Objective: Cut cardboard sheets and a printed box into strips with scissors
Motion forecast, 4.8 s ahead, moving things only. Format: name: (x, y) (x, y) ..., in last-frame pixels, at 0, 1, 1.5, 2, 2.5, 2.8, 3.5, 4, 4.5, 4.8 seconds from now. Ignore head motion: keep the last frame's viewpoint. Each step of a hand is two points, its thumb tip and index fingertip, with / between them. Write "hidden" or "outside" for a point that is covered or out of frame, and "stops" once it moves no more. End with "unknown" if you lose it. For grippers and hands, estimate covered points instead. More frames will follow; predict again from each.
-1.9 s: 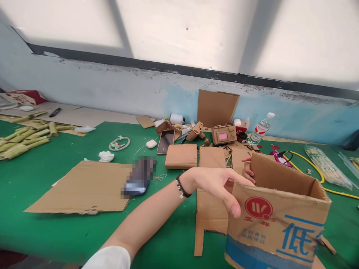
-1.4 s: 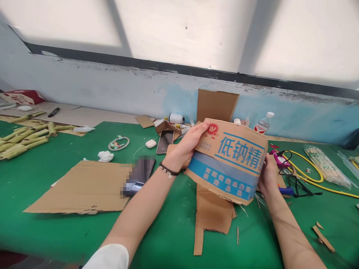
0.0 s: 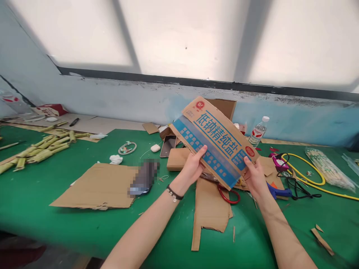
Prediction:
blue-printed cardboard box piece: (214, 142) (191, 130) (195, 119) (206, 124) (212, 127) (213, 122) (213, 123) (214, 122) (217, 120) (216, 115)
red-handled scissors: (221, 188) (225, 172) (223, 174) (221, 171) (224, 167) stops
left hand: (207, 145)/(206, 142) (177, 131)/(173, 129) (172, 118)/(176, 120) (187, 120)/(190, 117) (206, 128)/(202, 125) (205, 125)/(202, 121) (206, 126)/(202, 122) (208, 128)/(204, 123) (208, 126)/(205, 122) (208, 125)/(206, 117)
right hand: (246, 156)/(246, 153) (226, 176)/(227, 171) (224, 177)/(218, 176) (223, 175)/(215, 177) (229, 167)/(219, 172) (230, 169)/(220, 174) (227, 168)/(218, 174) (225, 167)/(219, 173) (222, 169)/(219, 173) (221, 170)/(219, 174)

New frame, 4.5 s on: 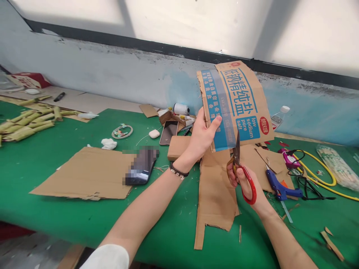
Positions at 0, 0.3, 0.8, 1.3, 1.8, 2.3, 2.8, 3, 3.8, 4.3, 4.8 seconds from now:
blue-printed cardboard box piece: (236, 105) (238, 98) (241, 95) (238, 100) (243, 102) (246, 101) (245, 107) (244, 107) (246, 116) (251, 104) (253, 102)
left hand: (225, 113)/(218, 107) (227, 111)/(221, 100) (228, 111)/(220, 99) (227, 111)/(220, 102) (235, 119)/(226, 107) (238, 121)/(227, 110) (236, 120)/(226, 109) (238, 123)/(228, 111) (238, 127)/(229, 115) (240, 128)/(231, 113) (239, 132)/(231, 115)
right hand: (236, 166)/(228, 169) (236, 168)/(228, 171) (235, 170)/(230, 174) (234, 170)/(230, 177) (236, 166)/(229, 176) (237, 165)/(232, 177) (236, 165)/(234, 181) (236, 164)/(231, 180) (239, 162)/(229, 177) (244, 161)/(229, 177) unknown

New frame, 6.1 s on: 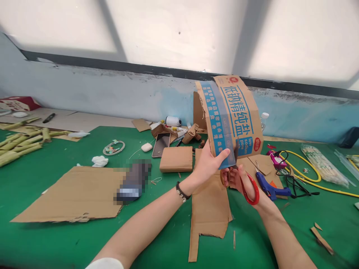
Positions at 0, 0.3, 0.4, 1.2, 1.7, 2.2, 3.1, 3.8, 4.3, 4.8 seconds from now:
blue-printed cardboard box piece: (230, 120) (234, 119) (233, 124) (239, 127) (237, 126) (233, 130) (225, 132) (225, 131) (226, 133) (227, 134)
left hand: (232, 146)/(222, 139) (234, 149)/(225, 137) (235, 150)/(226, 140) (239, 152)/(229, 144) (237, 152)/(229, 146) (232, 146)/(229, 147) (225, 139)/(221, 137) stops
right hand: (237, 163)/(224, 175) (236, 165)/(224, 176) (235, 164)/(226, 178) (233, 164)/(226, 179) (238, 162)/(230, 179) (238, 163)/(231, 179) (229, 168)/(232, 193) (228, 168)/(224, 188) (231, 166)/(220, 174) (229, 168)/(225, 189)

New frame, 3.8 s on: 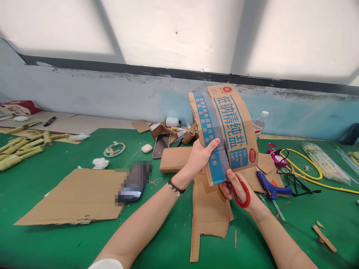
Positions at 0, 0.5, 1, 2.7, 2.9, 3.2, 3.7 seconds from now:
blue-printed cardboard box piece: (224, 131) (225, 133) (226, 134) (231, 129) (232, 132) (233, 130) (232, 138)
red-handled scissors: (232, 176) (236, 173) (234, 177) (261, 158) (263, 159) (266, 162) (265, 167)
left hand: (222, 137)/(219, 133) (225, 139)/(223, 136) (223, 138)/(222, 135) (222, 138)/(216, 128) (223, 138)/(220, 134) (223, 138)/(221, 138) (226, 142)/(223, 143)
right hand: (227, 168)/(224, 188) (230, 166)/(220, 173) (229, 167)/(225, 188) (247, 158)/(247, 153) unknown

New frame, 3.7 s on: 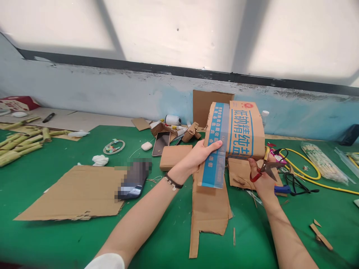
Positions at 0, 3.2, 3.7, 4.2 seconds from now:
blue-printed cardboard box piece: (233, 137) (236, 119) (232, 122) (232, 125)
red-handled scissors: (265, 166) (239, 171) stops
left hand: (226, 141)/(223, 142) (228, 150)/(229, 152) (225, 152)/(225, 157) (226, 151)/(227, 158)
right hand: (249, 158)/(255, 158) (234, 168)/(229, 179) unknown

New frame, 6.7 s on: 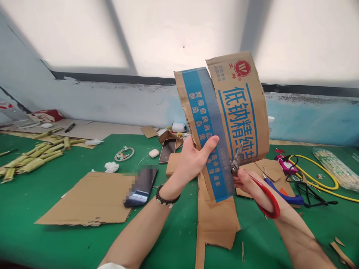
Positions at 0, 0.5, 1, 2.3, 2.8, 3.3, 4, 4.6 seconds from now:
blue-printed cardboard box piece: (223, 121) (225, 136) (225, 136) (235, 129) (237, 125) (233, 130) (230, 138) (236, 142)
red-handled scissors: (247, 177) (237, 175) (237, 176) (245, 179) stops
left hand: (219, 134)/(215, 133) (221, 138)/(219, 133) (222, 140)/(220, 136) (230, 143)/(227, 140) (231, 144)/(228, 143) (229, 143)/(227, 141) (227, 141)/(225, 139) (233, 148)/(231, 148)
right hand: (236, 169)/(220, 179) (237, 171)/(225, 188) (234, 170)/(237, 188) (238, 168)/(226, 186) (236, 168)/(236, 189) (236, 168)/(242, 189) (233, 167)/(236, 187) (234, 165)/(243, 186)

